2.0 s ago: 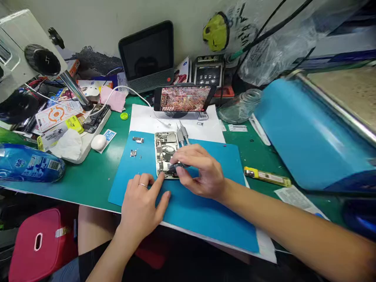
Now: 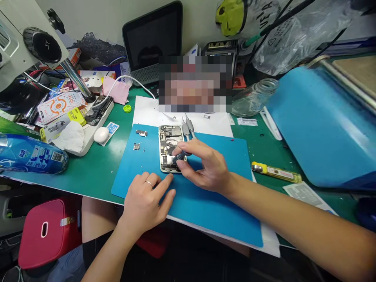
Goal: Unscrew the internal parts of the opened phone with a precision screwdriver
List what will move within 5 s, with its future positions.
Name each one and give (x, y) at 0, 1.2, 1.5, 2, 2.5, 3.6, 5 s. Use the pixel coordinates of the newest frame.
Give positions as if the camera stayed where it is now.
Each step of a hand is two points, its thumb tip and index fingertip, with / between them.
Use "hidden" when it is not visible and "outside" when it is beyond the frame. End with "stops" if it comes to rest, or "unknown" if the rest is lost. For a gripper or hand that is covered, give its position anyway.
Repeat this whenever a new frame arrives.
dark gray precision screwdriver: (180, 157) (166, 167) (164, 168) (171, 163) (186, 142) (179, 152) (180, 153)
left hand: (173, 189)/(173, 175) (172, 190)/(170, 185) (173, 190)/(170, 188) (170, 188)/(170, 182) (152, 164)/(153, 153) (159, 168)/(160, 164) (160, 169)/(160, 168)
right hand: (178, 161)/(176, 149) (166, 175)/(173, 176) (165, 174)/(169, 176) (167, 169)/(168, 161) (183, 145)/(198, 127) (178, 154)/(181, 136) (178, 154)/(183, 137)

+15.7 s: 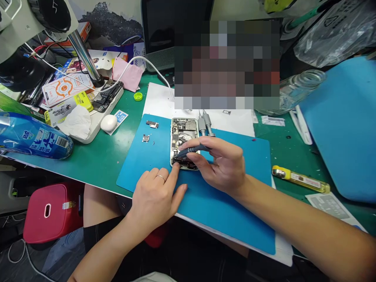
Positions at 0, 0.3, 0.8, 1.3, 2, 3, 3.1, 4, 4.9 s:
right hand: (185, 158)/(193, 146) (184, 158)/(188, 148) (183, 160)/(184, 146) (184, 156)/(187, 142) (187, 153)/(188, 142) (190, 153)/(193, 142) (189, 154)/(192, 144) (188, 156)/(191, 143) (186, 155)/(185, 141)

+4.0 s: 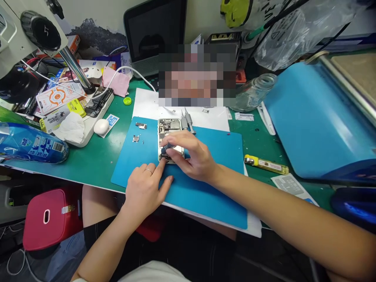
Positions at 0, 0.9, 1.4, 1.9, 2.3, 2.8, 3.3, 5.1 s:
dark gray precision screwdriver: hidden hidden hidden hidden (217, 131) (207, 133) (207, 128) (209, 130)
left hand: (171, 174)/(165, 159) (171, 175)/(164, 159) (172, 175)/(164, 158) (169, 177)/(165, 165) (170, 176)/(165, 163) (170, 175)/(166, 162) (169, 175)/(165, 162) (208, 247)/(217, 223)
right hand: (169, 151)/(166, 140) (167, 150)/(163, 138) (169, 152)/(165, 140) (179, 145)/(193, 123) (214, 120)/(199, 122) (209, 126)/(192, 125) (204, 123)/(193, 125) (185, 137)/(187, 132)

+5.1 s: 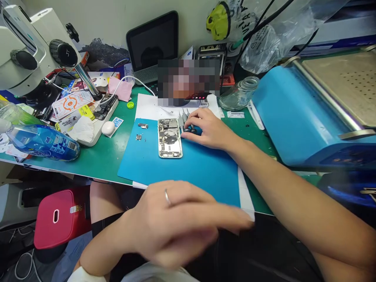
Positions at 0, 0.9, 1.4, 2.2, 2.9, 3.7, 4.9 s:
silver-gray precision screwdriver: (181, 123) (187, 125) (206, 116) (195, 121) (171, 149) (163, 156) (161, 156)
left hand: (197, 213)/(205, 198) (174, 170)/(174, 165) (173, 169)/(174, 166) (173, 170)/(174, 167) (175, 171)/(173, 174) (175, 171)/(171, 178) (176, 172)/(173, 177)
right hand: (182, 134)/(184, 130) (189, 125)/(186, 125) (219, 110)/(212, 110) (190, 124)/(186, 112) (165, 154)/(168, 144) (163, 160)/(165, 157) (162, 161)/(164, 159)

